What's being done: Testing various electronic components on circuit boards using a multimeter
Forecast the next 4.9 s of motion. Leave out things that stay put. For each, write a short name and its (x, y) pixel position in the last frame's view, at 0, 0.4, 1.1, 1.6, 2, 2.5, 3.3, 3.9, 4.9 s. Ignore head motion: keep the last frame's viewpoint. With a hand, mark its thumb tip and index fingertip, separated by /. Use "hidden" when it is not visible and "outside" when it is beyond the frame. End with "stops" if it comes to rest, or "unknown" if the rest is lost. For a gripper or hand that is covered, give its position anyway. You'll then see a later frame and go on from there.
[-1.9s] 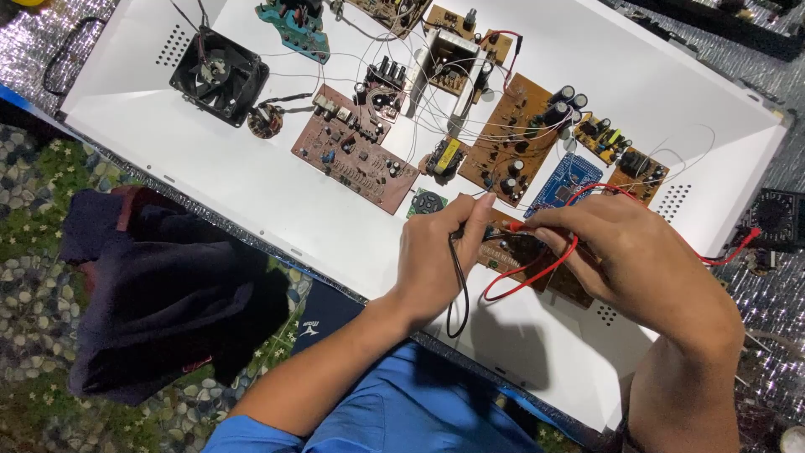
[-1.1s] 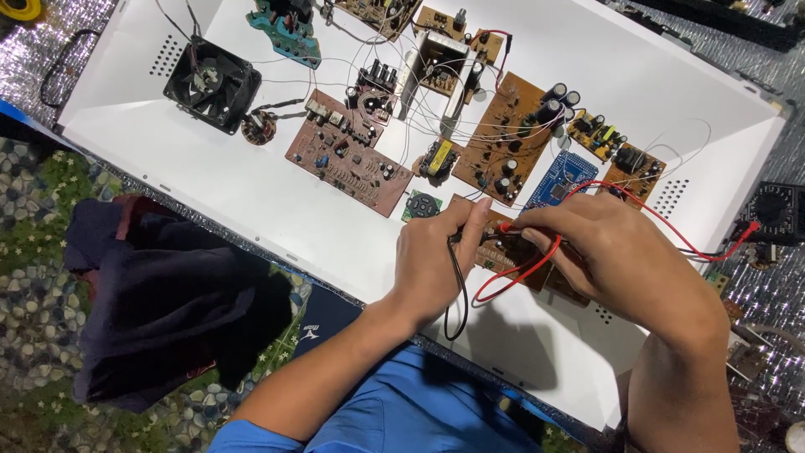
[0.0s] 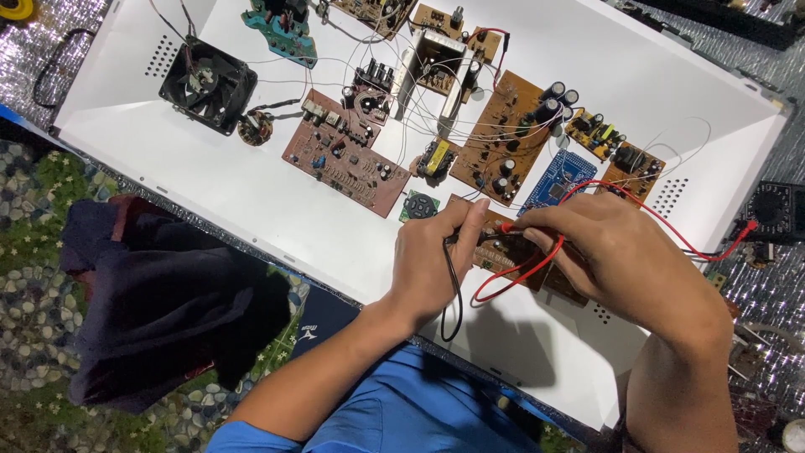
red multimeter probe: (509, 228) (510, 228) (515, 228) (515, 228) (515, 229) (518, 230) (527, 233) (547, 241) (711, 219)
black multimeter probe: (454, 237) (455, 237) (457, 238) (458, 238) (459, 240) (458, 239) (463, 240) (463, 243) (365, 244)
left hand: (481, 208)/(464, 245) (483, 208)/(464, 246) (485, 209)/(471, 244) (487, 210)/(475, 248) (487, 210)/(472, 246) (487, 211)/(476, 245) (495, 212)/(475, 246) (498, 215)/(477, 253) (360, 233)/(362, 270)
right hand: (531, 242)/(519, 229) (534, 243)/(520, 229) (538, 239)/(527, 228) (533, 242)/(523, 228) (548, 242)/(524, 221) (554, 244)/(530, 221) (560, 247)/(535, 227) (577, 254)/(562, 237) (777, 268)/(764, 244)

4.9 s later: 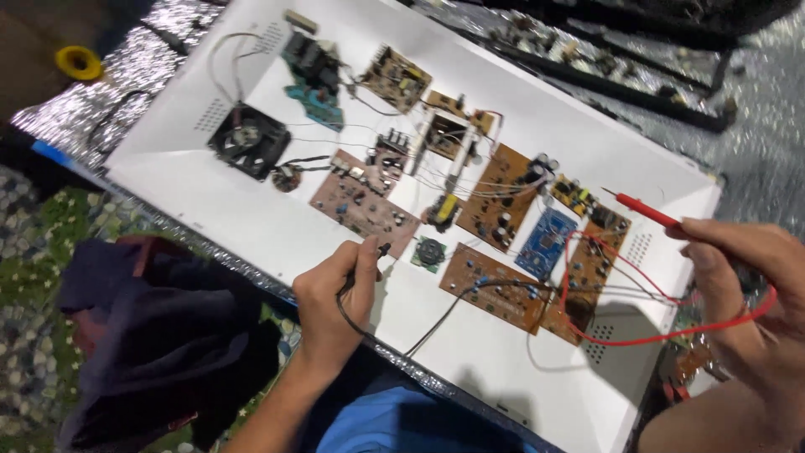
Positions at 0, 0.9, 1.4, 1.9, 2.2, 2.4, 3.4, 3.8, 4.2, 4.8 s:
red multimeter probe: (649, 211) (541, 145) (481, 178) (470, 190) (471, 191) (472, 191) stops
black multimeter probe: (375, 257) (383, 223) (417, 197) (422, 186) (441, 186) (442, 190) (440, 186) stops
left hand: (372, 246)/(372, 281) (402, 209)/(409, 229) (437, 174)/(436, 208) (441, 166)/(438, 203) (453, 168)/(449, 199) (464, 169)/(450, 200) (465, 177)/(446, 199) (456, 169)/(443, 193) stops
right hand: (701, 243)/(689, 227) (576, 151)/(561, 146) (501, 179)/(494, 173) (483, 184)/(481, 179) (485, 188)/(484, 181) (484, 188)/(482, 181) (492, 190)/(486, 179) stops

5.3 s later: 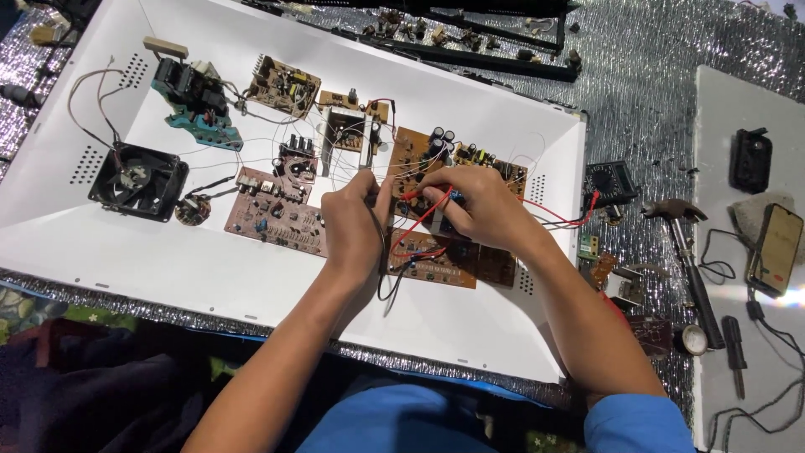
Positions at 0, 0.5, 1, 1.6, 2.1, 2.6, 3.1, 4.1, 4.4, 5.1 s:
black multimeter probe: (372, 198) (371, 199) (367, 196) (369, 199) (368, 199) (367, 199) (373, 196) (379, 185) (380, 184) (381, 173)
left hand: (386, 180)/(377, 205) (387, 180)/(378, 207) (383, 179)/(379, 206) (381, 180)/(374, 209) (379, 180)/(376, 209) (380, 179)/(376, 208) (384, 178)/(382, 204) (390, 168)/(381, 192) (393, 165)/(383, 192) (394, 154)/(382, 182)

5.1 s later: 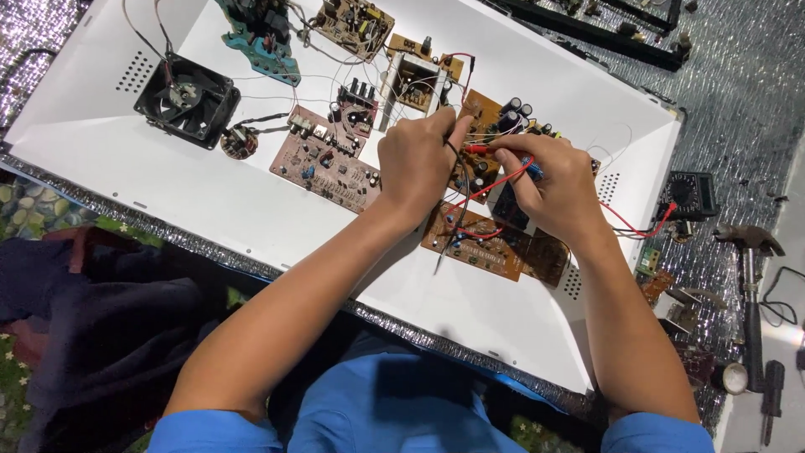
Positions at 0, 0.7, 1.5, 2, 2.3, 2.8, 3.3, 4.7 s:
red multimeter probe: (482, 148) (481, 148) (483, 145) (482, 144) (491, 145) (501, 147) (499, 144) (490, 136)
black multimeter probe: (449, 136) (446, 134) (447, 132) (447, 134) (446, 138) (455, 142) (450, 136) (458, 121)
left hand: (469, 117)/(448, 146) (457, 116)/(444, 141) (460, 109)/(450, 136) (456, 113)/(448, 141) (463, 112)/(452, 145) (470, 120)/(456, 148) (471, 110)/(461, 139) (475, 100)/(461, 122)
right hand: (500, 150)/(491, 143) (500, 148)/(493, 141) (501, 147)/(493, 141) (501, 146)/(493, 140) (513, 146)/(503, 141) (523, 144)/(516, 141) (519, 144)/(513, 140) (511, 140)/(502, 137)

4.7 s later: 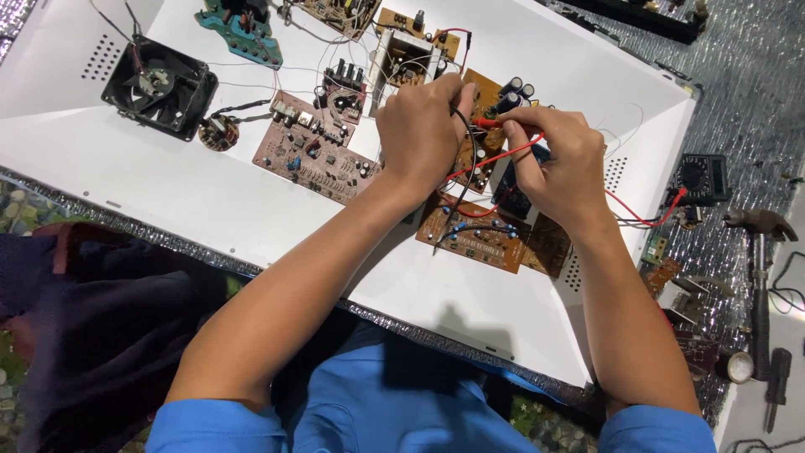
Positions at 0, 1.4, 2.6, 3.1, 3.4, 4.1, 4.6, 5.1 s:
left hand: (472, 82)/(458, 107) (459, 80)/(452, 102) (462, 73)/(448, 103) (464, 74)/(449, 104) (473, 70)/(462, 96) (473, 67)/(461, 95) (472, 70)/(461, 99) (470, 69)/(459, 91)

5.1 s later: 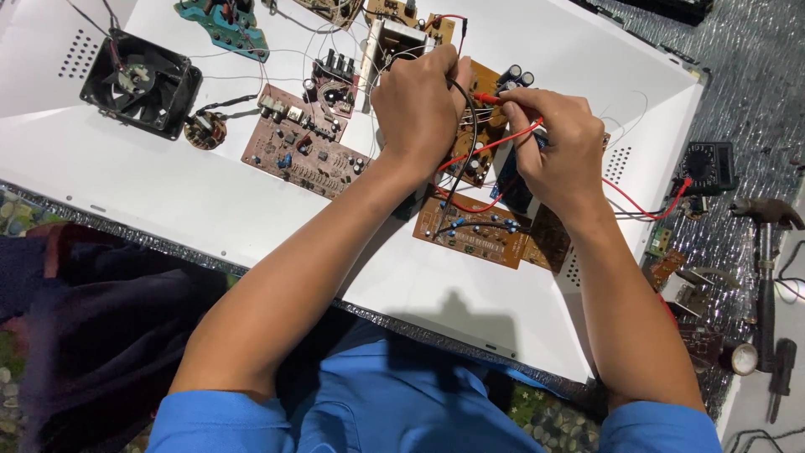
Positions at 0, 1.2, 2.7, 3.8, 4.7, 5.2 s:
red multimeter probe: (491, 98) (495, 97) (503, 89) (512, 90) stops
black multimeter probe: (450, 81) (459, 73) (459, 72) (464, 79) (470, 88) (471, 88)
left hand: (465, 57)/(454, 80) (474, 50)/(457, 73) (485, 42)/(452, 82) (491, 48)/(468, 80) (490, 62)/(475, 88) (491, 60)/(478, 85)
right hand: (512, 106)/(504, 100) (514, 103)/(507, 99) (519, 98)/(516, 90) (535, 92)/(530, 88) stops

